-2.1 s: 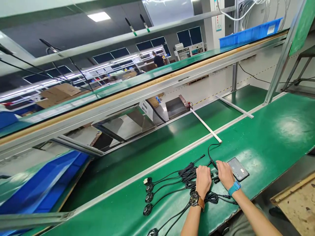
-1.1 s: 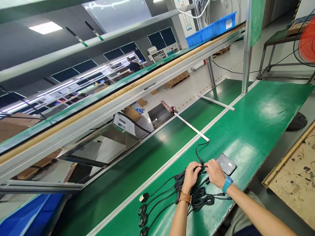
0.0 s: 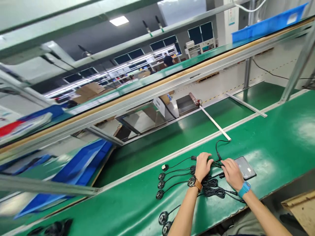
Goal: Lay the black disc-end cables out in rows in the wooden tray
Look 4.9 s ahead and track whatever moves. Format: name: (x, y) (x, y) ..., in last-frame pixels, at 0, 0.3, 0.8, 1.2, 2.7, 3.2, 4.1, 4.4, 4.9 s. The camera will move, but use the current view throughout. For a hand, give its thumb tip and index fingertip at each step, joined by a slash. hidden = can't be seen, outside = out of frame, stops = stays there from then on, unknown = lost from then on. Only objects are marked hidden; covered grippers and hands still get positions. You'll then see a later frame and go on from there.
small white block: (163, 167) (163, 167) (163, 167) (163, 167) (163, 167) (163, 167) (163, 167) (161, 167) (156, 167)
left hand: (210, 159)/(211, 157) (173, 162)/(167, 160) (166, 167)/(159, 166) (163, 170)/(156, 168) unknown
right hand: (224, 168)/(221, 163) (243, 177)/(244, 169) (240, 182)/(240, 177) (239, 186)/(240, 178) (232, 173)/(234, 173) (219, 162)/(220, 162) (171, 171)/(171, 166) (149, 177)/(154, 172) (153, 166)/(156, 163)

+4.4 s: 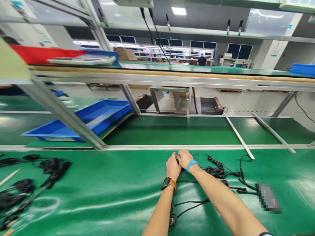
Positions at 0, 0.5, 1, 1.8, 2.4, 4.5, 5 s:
black disc-end cable: (229, 205) (229, 205) (229, 205) (229, 200) (216, 182) outside outside
small white block: (180, 154) (180, 151) (226, 149) (231, 152) (231, 152) hidden hidden
left hand: (179, 159)/(176, 152) (181, 160)/(178, 153) (182, 161)/(182, 154) (193, 197)/(193, 172) (194, 180)/(193, 179) outside outside
right hand: (175, 158)/(178, 155) (182, 148)/(184, 147) (223, 153)/(224, 152) (227, 205)/(214, 168) (223, 195)/(213, 165) unknown

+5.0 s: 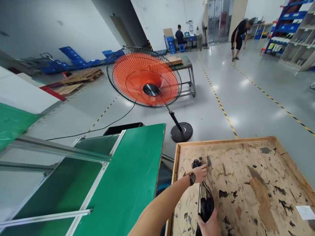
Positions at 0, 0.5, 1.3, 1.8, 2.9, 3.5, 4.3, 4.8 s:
black disc-end cable: (204, 203) (195, 213) (181, 212) (178, 217) (170, 192) (168, 193) stops
black disc-end cable: hidden hidden hidden hidden (188, 217) (190, 214) (184, 210) (190, 198)
left hand: (204, 179)/(203, 180) (193, 201)/(191, 194) (188, 219)/(186, 215) (191, 234)/(187, 227) (178, 214)/(183, 195) (191, 224)/(189, 215) (204, 216)/(195, 199) unknown
right hand: (202, 220)/(212, 204) (212, 210)/(219, 203) (201, 186)/(206, 181) (183, 183)/(184, 178) (181, 158)/(181, 152) (194, 173)/(193, 168) (194, 182)/(194, 172) (184, 153)/(186, 150)

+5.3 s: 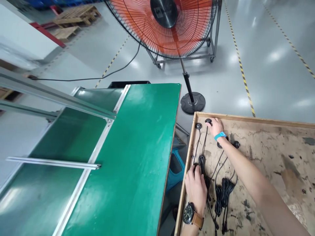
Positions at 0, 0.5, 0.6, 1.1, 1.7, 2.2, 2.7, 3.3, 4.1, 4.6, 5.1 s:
black disc-end cable: (194, 168) (194, 170) (193, 170) (197, 177) (210, 178) (202, 175) (213, 175) (220, 175) (221, 173) (224, 174) (210, 177)
black disc-end cable: (202, 165) (202, 165) (201, 165) (201, 164) (201, 164) (201, 165) (206, 170) (207, 171) (205, 159) (203, 158) (195, 161)
left hand: (200, 176)/(199, 166) (191, 187)/(193, 174) (191, 186)/(194, 174) (195, 188)/(193, 180) (209, 185)/(207, 180) (199, 182)/(197, 182) (210, 185)/(206, 185) (209, 179)/(208, 175) (202, 135)/(205, 125) (210, 170)/(215, 164) (199, 171)/(199, 175)
right hand: (207, 123)/(208, 119) (202, 122)/(204, 119) (199, 124)/(201, 121) (195, 130)/(199, 126) (207, 131)/(212, 125) (210, 192)/(206, 187) (223, 202)/(223, 195) (218, 179)/(220, 172) (218, 177)/(217, 171) (223, 172)/(221, 172) (209, 181)/(208, 175)

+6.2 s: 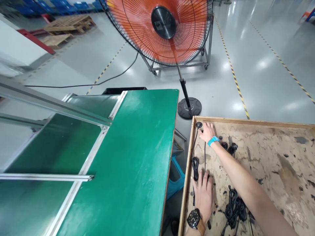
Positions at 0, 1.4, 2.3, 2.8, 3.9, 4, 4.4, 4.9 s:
black disc-end cable: (204, 178) (206, 181) (207, 181) (209, 180) (210, 185) stops
black disc-end cable: (253, 201) (253, 201) (253, 201) (253, 201) (254, 195) (252, 197) (260, 197) (224, 172)
left hand: (208, 190)/(213, 178) (208, 193)/(208, 177) (204, 188)/(204, 178) (221, 184)/(220, 176) (227, 147)/(227, 146) (228, 147)/(229, 145) (231, 135)/(231, 133) (220, 127)/(220, 125)
right hand: (200, 130)/(202, 123) (197, 128)/(195, 123) (200, 130)/(199, 125) (225, 137)/(223, 138) (249, 189)/(252, 192) (250, 195)/(252, 199) (259, 196)/(255, 197) (223, 177)/(223, 169)

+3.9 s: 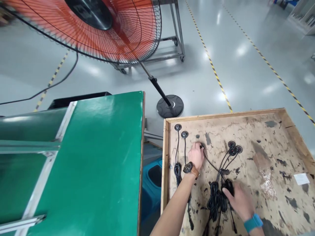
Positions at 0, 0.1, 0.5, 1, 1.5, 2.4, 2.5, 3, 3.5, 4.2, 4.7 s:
black disc-end cable: (229, 189) (227, 191) (230, 193) (200, 173) (199, 170) (196, 173) stops
black disc-end cable: (213, 200) (213, 200) (213, 200) (213, 200) (212, 199) (207, 181) (207, 177) (206, 181) (205, 181) (209, 184) (209, 184)
black disc-end cable: (223, 200) (223, 200) (223, 200) (223, 200) (223, 200) (223, 200) (223, 200) (223, 200) (223, 200) (227, 193) (232, 200)
left hand: (201, 148)/(202, 146) (202, 147)/(202, 145) (201, 135)/(201, 134) (193, 127)/(193, 125) (215, 161)/(215, 160) (207, 187)/(200, 173) (205, 190)/(203, 171) (201, 195)/(203, 176) (204, 194)/(202, 180) (215, 207)/(217, 198) (218, 209)/(219, 200)
right hand: (224, 185)/(229, 185) (226, 190)/(229, 192) (229, 193)/(227, 193) (199, 179)/(201, 169) (228, 145)/(235, 139) (201, 131)/(200, 126) (198, 133)/(197, 126) (200, 134)/(198, 127) (203, 134)/(204, 128) (223, 193)/(227, 189) (240, 167)/(242, 162)

